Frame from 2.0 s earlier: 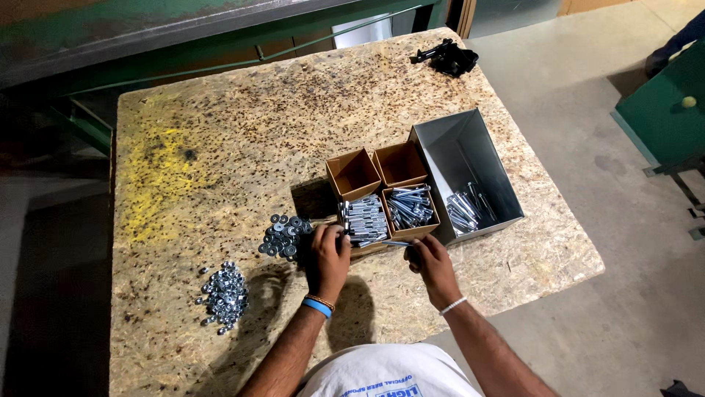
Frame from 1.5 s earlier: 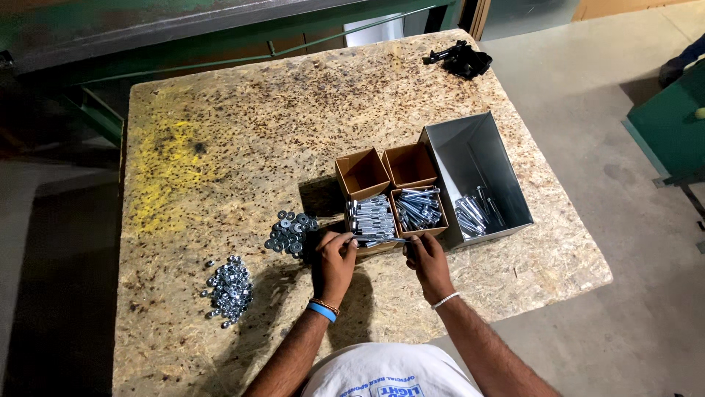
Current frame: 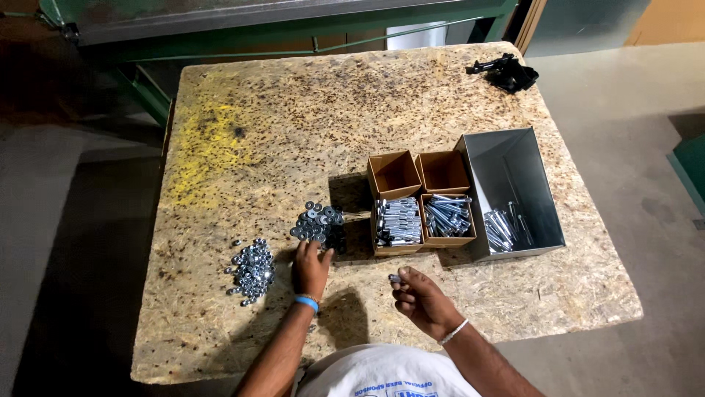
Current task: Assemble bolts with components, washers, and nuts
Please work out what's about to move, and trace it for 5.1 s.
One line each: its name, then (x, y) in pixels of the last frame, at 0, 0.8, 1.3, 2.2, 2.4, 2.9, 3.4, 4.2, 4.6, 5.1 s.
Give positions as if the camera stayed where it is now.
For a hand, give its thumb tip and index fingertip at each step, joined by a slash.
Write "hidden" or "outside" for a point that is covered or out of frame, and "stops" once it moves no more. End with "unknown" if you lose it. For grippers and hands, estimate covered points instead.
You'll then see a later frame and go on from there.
long silver bolt: (397, 280) (361, 271) (335, 278) (336, 283) (342, 281) (354, 282) (358, 276) (352, 272) (354, 271) (358, 271)
silver metal sleeve: (398, 281) (362, 272) (336, 279) (338, 284) (342, 281) (351, 282) (355, 277) (349, 273) (350, 271) (355, 272)
flat steel washer: hidden (332, 250) (320, 274) (326, 280) (332, 279) (339, 283) (342, 278) (339, 273) (340, 271) (346, 272)
silver hex nut: hidden hidden hidden hidden (278, 289) (332, 285) (335, 281) (334, 273) (332, 275) (340, 274)
left hand: (330, 250)/(321, 243) (329, 255)/(332, 257) (320, 283)/(317, 272) (247, 303)/(245, 298) (280, 289)/(276, 277) (334, 290)/(334, 280) (338, 288)/(339, 273) (323, 288)/(336, 273) (323, 271)/(325, 259) (343, 277)/(335, 292)
right hand: (402, 272)/(406, 280) (369, 276)/(372, 286) (340, 278)/(339, 286) (343, 286)/(342, 287) (354, 287)/(358, 288) (365, 282)/(361, 284) (367, 276)/(363, 282) (361, 273)/(359, 277) (362, 272)/(360, 277) (369, 272)/(359, 267)

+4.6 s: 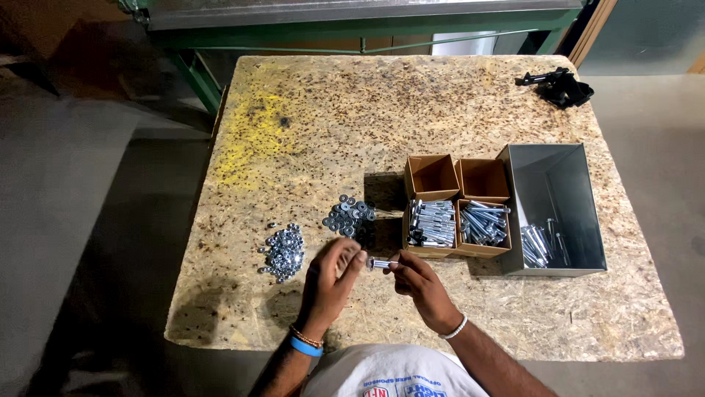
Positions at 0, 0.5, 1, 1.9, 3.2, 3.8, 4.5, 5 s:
long silver bolt: (386, 264) (390, 265) (459, 255) hidden hidden hidden hidden hidden
silver metal sleeve: (382, 264) (386, 265) (456, 255) hidden hidden hidden hidden hidden
flat steel washer: (372, 262) (378, 264) (445, 251) hidden hidden hidden hidden hidden
silver hex nut: (368, 262) (374, 264) (441, 251) hidden hidden hidden hidden hidden
long silver bolt: hidden hidden hidden (532, 233) (463, 226) (452, 227) (417, 263) (419, 272)
silver metal sleeve: hidden hidden hidden hidden (428, 218) (430, 220) (417, 263) (420, 273)
left hand: (360, 258)/(362, 247) (377, 267)/(367, 280) (401, 278)/(396, 265) (361, 251)/(358, 242) (413, 232)/(414, 216) (416, 239)/(417, 221) (363, 242)/(362, 239) (371, 231)/(370, 214)
right hand: (394, 266)/(391, 270) (400, 267)/(390, 261) (462, 254)/(447, 266) (525, 231)/(530, 225) (479, 233)/(474, 225) (471, 240)/(466, 230) (423, 263)/(417, 273) (427, 276)/(423, 282)

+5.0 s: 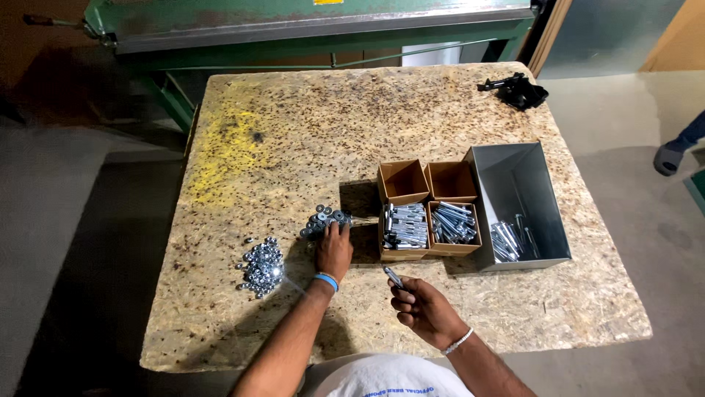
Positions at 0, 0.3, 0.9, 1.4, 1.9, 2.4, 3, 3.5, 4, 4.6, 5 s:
long silver bolt: (394, 278) (394, 282) (380, 279) (361, 275) (351, 281) (347, 281) (342, 278) (345, 276) (356, 276) (366, 272) (366, 268)
silver metal sleeve: (395, 279) (395, 283) (381, 280) (361, 275) (352, 282) (347, 283) (340, 278) (341, 277) (353, 277) (364, 272) (363, 269)
flat steel washer: hidden hidden (333, 255) (331, 263) (341, 277) (341, 276) (332, 278) (332, 278) (343, 277) (354, 272) (353, 270)
silver hex nut: hidden hidden hidden hidden hidden hidden (300, 280) (324, 280) (335, 279) (350, 273) (347, 269)
left hand: (349, 241)/(347, 225) (345, 235)/(347, 237) (329, 251)/(329, 255) (331, 264)/(329, 260) (335, 286)/(338, 279) (266, 296)/(260, 285) (299, 285)/(293, 279) (326, 287)/(322, 274) (337, 281)/(339, 274) (338, 285)/(351, 262) (345, 266)/(344, 273)
right hand: (402, 281)/(399, 287) (402, 286)/(397, 291) (386, 276)/(389, 287) (370, 276)/(372, 284) (355, 281)/(359, 290) (354, 281)/(351, 290) (348, 279)/(357, 285) (350, 275)/(350, 282) (363, 278)/(359, 279) (375, 271)/(370, 275) (374, 270)/(370, 269)

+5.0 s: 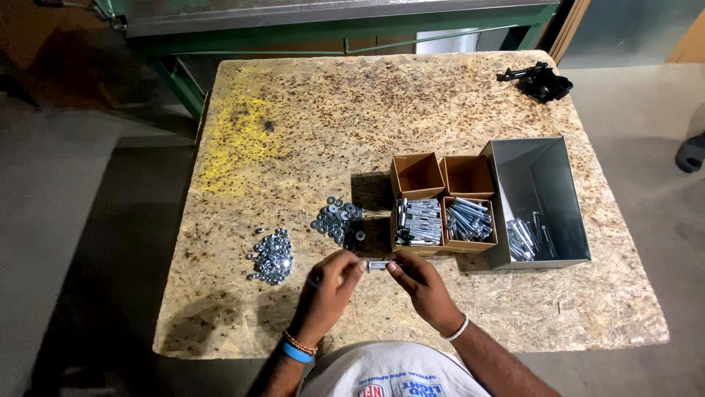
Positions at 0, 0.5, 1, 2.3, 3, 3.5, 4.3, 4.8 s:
long silver bolt: (381, 265) (394, 271) (533, 221) hidden hidden hidden hidden hidden
silver metal sleeve: (378, 265) (391, 270) (532, 220) hidden hidden hidden hidden hidden
long silver bolt: hidden hidden hidden (478, 232) (451, 242) (423, 246) (406, 260) (384, 266)
silver metal sleeve: hidden hidden hidden (417, 236) (422, 237) (418, 241) (406, 260) (385, 267)
flat steel washer: (340, 257) (340, 257) (340, 257) (340, 257) (340, 257) (340, 257) (338, 257) (367, 259)
left hand: (361, 263)/(360, 269) (376, 267)/(372, 277) (382, 259)/(381, 260) (414, 244)/(407, 235) (411, 240)/(407, 233) (405, 258)/(405, 232) (342, 260)/(337, 256) (366, 258)/(367, 253)
right hand: (389, 267)/(385, 266) (403, 268)/(397, 263) (527, 224)/(530, 220) (483, 240)/(480, 233) (464, 246)/(465, 242) (436, 251)/(427, 253) (412, 258)/(420, 275) (391, 262)/(398, 274)

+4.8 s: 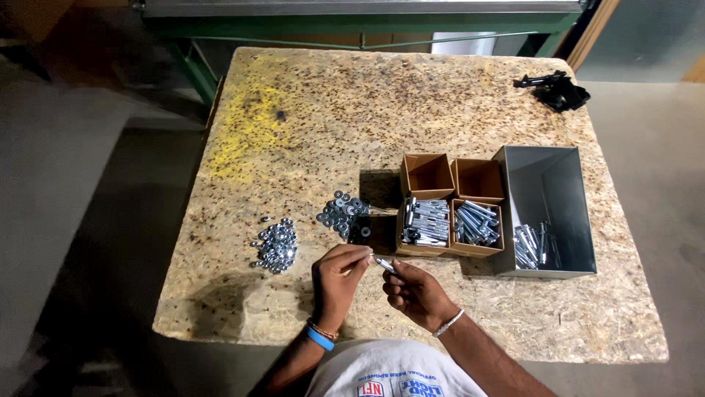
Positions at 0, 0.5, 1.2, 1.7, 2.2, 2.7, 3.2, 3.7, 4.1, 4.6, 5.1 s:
long silver bolt: (387, 266) (376, 265) (380, 262) (382, 259) (387, 259) (389, 261) (387, 259) (388, 257) (398, 270) (544, 232) hidden
silver metal sleeve: (388, 267) (376, 266) (381, 263) (382, 259) (384, 259) (386, 261) (385, 259) (385, 257) (396, 270) (543, 230) hidden
flat steel washer: (371, 257) (367, 261) (373, 256) (372, 257) (375, 257) (375, 260) (374, 258) (375, 257) (387, 266) hidden hidden
silver hex nut: hidden hidden hidden (333, 258) (369, 257) (370, 260) (369, 258) (372, 256) (383, 265) hidden hidden
left hand: (371, 256)/(372, 251) (335, 269)/(328, 250) (281, 275)/(279, 275) (334, 263)/(331, 252) (373, 262)/(375, 250) (373, 260)/(375, 255) (377, 272)/(374, 244) (351, 269)/(373, 257) (384, 264)/(373, 275) (381, 265)/(381, 248) (367, 259)/(367, 259)
right hand: (394, 262)/(400, 275) (380, 264)/(384, 274) (385, 259)/(389, 270) (390, 256)/(403, 268) (396, 255)/(402, 266) (399, 259)/(403, 266) (399, 255)/(405, 267) (399, 255)/(404, 264) (410, 260)/(419, 272) (539, 239)/(544, 240) (502, 227)/(511, 226)

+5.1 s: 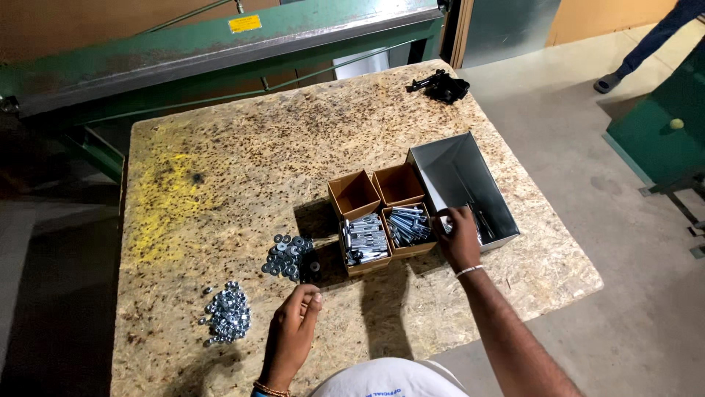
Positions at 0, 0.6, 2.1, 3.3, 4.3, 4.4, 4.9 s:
long silver bolt: hidden (434, 215) (361, 283) (353, 286) (331, 299) (329, 302) (327, 305)
silver metal sleeve: hidden (329, 292) (334, 297) (352, 287) (332, 300) (330, 303) (328, 305)
left hand: (317, 296)/(319, 295) (331, 294)/(331, 291) (326, 306)/(320, 299) (304, 279)/(302, 292) (238, 323)/(231, 307) (234, 323)/(224, 308) (229, 320)/(225, 316)
right hand: (433, 219)/(441, 215) (428, 217)/(428, 217) (364, 280)/(368, 282) (362, 283)/(371, 287) (335, 295)/(340, 304) stops

